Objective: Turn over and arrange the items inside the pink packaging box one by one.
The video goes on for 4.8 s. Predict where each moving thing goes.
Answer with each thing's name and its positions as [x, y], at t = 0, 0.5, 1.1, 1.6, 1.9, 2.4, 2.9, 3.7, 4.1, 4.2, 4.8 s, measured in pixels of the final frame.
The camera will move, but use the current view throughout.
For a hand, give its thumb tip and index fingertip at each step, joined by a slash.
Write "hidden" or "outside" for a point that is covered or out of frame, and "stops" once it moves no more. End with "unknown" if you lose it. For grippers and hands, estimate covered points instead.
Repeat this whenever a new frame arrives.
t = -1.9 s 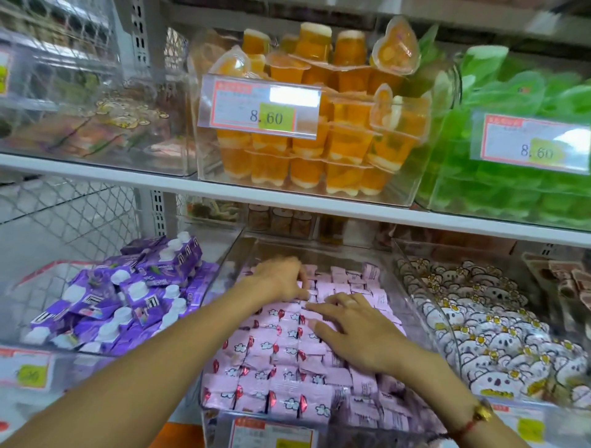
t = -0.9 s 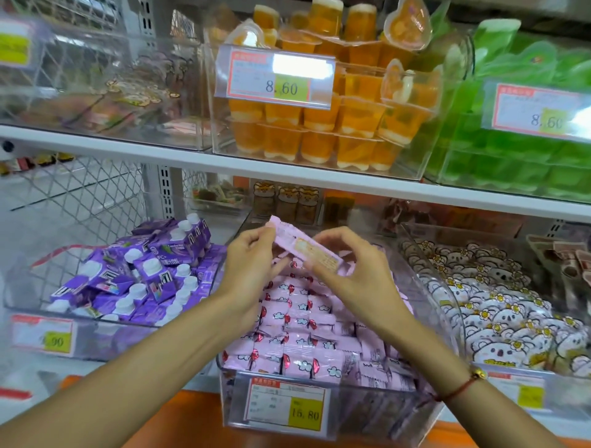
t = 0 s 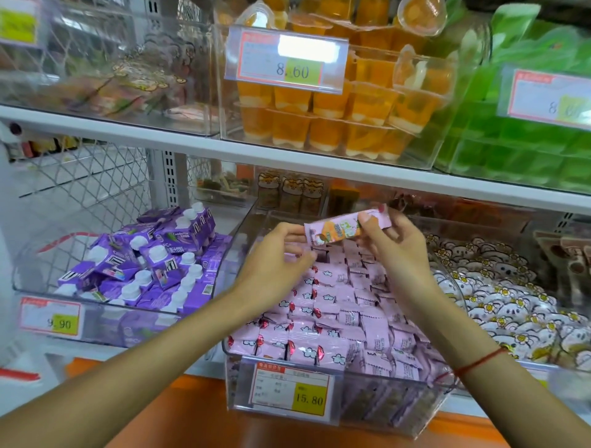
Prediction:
pink wrapped snack bar: [347, 226] [336, 240] [325, 251] hidden hidden hidden hidden hidden hidden hidden hidden
pink wrapped snack bar: hidden hidden hidden hidden hidden [316, 222] [336, 228] [353, 234] [322, 218] [319, 221] [316, 228]
left hand: [316, 252]/[310, 228] [312, 273]/[317, 257] [319, 246]/[330, 241] [322, 243]/[327, 240] [324, 248]/[323, 245] [303, 192]/[304, 195] [290, 203]/[293, 205] [331, 252]/[328, 242] [330, 233]/[328, 213] [327, 233]/[323, 214] [328, 233]/[321, 211]
right hand: [363, 215]/[363, 212] [333, 234]/[341, 215] [330, 262]/[328, 239] [330, 278]/[324, 259] [330, 277]/[324, 257] [333, 277]/[325, 262] [335, 250]/[335, 228] [359, 223]/[357, 210] [334, 240]/[339, 216] [332, 249]/[332, 228] [332, 277]/[335, 266]

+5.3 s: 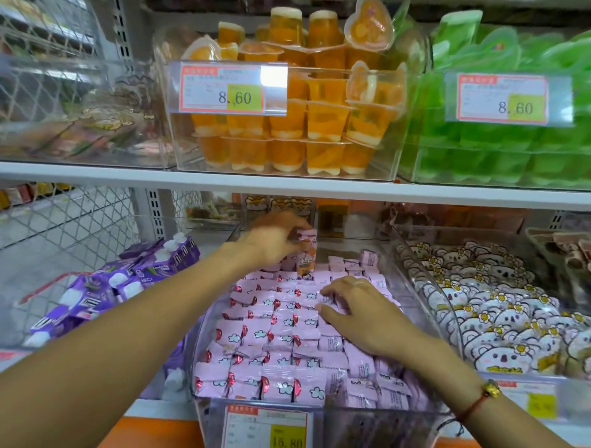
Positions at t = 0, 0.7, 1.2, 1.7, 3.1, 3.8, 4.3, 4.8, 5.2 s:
pink wrapped snack bar: hidden hidden hidden [304, 248] [306, 265] [317, 251] [349, 240] [335, 238] [312, 236]
left hand: [311, 247]/[310, 232] [298, 251]/[311, 244] [310, 255]/[310, 255] [305, 228]/[303, 231] [266, 243]/[275, 247] [289, 251]/[287, 250] [293, 250]/[304, 248] [298, 256]/[285, 279] [278, 256]/[293, 244]
right hand: [313, 299]/[318, 285] [315, 289]/[312, 274] [316, 290]/[311, 274] [316, 291]/[311, 274] [313, 275]/[313, 257] [345, 240]/[323, 249] [346, 243]/[361, 245] [333, 239]/[347, 232] [310, 242]/[309, 215]

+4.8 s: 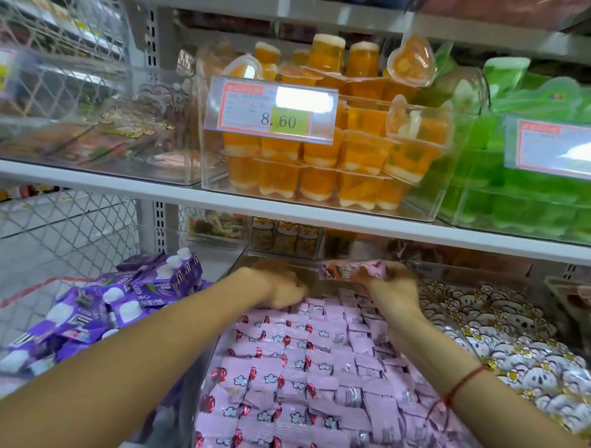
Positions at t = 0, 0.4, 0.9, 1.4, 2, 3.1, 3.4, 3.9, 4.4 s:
pink wrapped snack bar: [352, 271] [325, 266] hidden hidden hidden hidden hidden hidden hidden
pink wrapped snack bar: hidden hidden hidden hidden outside outside [411, 413] [374, 377] [389, 408]
left hand: [309, 286]/[294, 310] [291, 287]/[307, 274] [296, 357]/[294, 354] [328, 405]/[342, 376] [340, 437]/[347, 392] [336, 441]/[348, 410] outside/[352, 369] [332, 393]/[340, 374] [352, 428]/[344, 425]
right hand: [350, 272]/[364, 265] [324, 272]/[324, 242] [313, 298]/[307, 289] [309, 303]/[307, 299] [335, 431]/[333, 388] [347, 438]/[350, 441] [442, 333]/[437, 361] [443, 333]/[409, 349] [413, 383]/[378, 366]

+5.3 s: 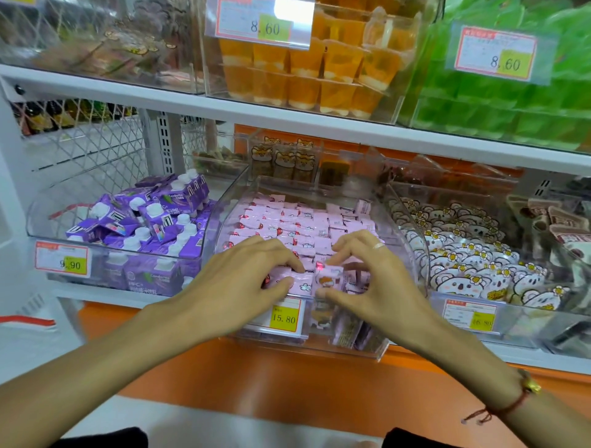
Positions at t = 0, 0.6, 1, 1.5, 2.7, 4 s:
pink wrapped snack bar: [326, 296] [321, 316] stops
pink wrapped snack bar: hidden hidden hidden [338, 242] [314, 210] [366, 225]
left hand: [295, 276]/[308, 265] [301, 284]/[323, 272] [306, 285]/[328, 275] [314, 281]/[328, 275] [282, 185]/[278, 178] [316, 272]/[302, 232]
right hand: [315, 287]/[327, 267] [332, 274]/[322, 273] [318, 267]/[320, 260] [358, 205]/[356, 207] [353, 208]/[337, 215] [371, 218]/[393, 203]

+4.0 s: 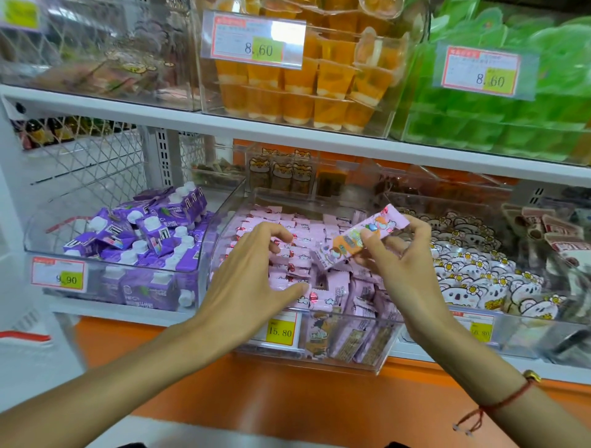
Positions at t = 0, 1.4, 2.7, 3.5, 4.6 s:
pink wrapped snack bar: hidden hidden [313, 228] [335, 237] [322, 282]
left hand: [312, 285]/[297, 244] [306, 285]/[326, 268] [292, 224]/[301, 241] [303, 278]/[313, 265] [298, 279]/[312, 267]
right hand: [365, 230]/[387, 215] [315, 264]/[317, 267] [340, 201]/[342, 176] [339, 227]/[352, 200] [307, 296]/[305, 268]

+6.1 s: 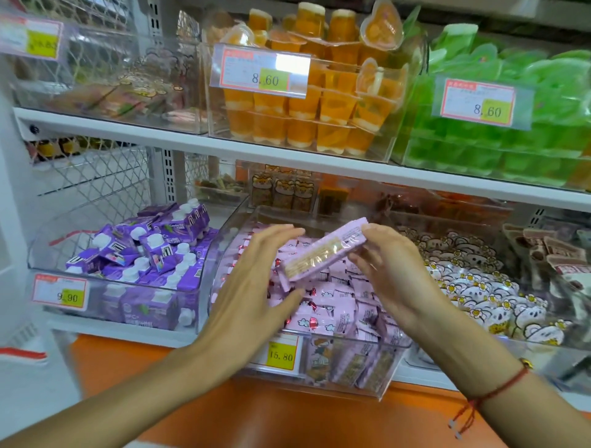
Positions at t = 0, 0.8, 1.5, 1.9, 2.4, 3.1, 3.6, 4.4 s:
pink wrapped snack bar: [322, 253] [328, 228] [328, 267] hidden hidden hidden hidden hidden
pink wrapped snack bar: hidden hidden hidden hidden hidden [339, 246] [290, 262] [334, 232]
left hand: [303, 287]/[310, 237] [296, 253]/[298, 237] [301, 294]/[309, 282] [301, 294]/[309, 281] [300, 293]/[308, 280] [306, 275]/[296, 229] [276, 236]/[290, 261] [294, 290]/[300, 269]
right hand: [360, 230]/[351, 229] [323, 240]/[326, 217] [319, 268]/[318, 254] [325, 264]/[316, 262] [320, 261]/[320, 267] [372, 215]/[363, 220] [304, 283]/[299, 240] [328, 235]/[346, 209]

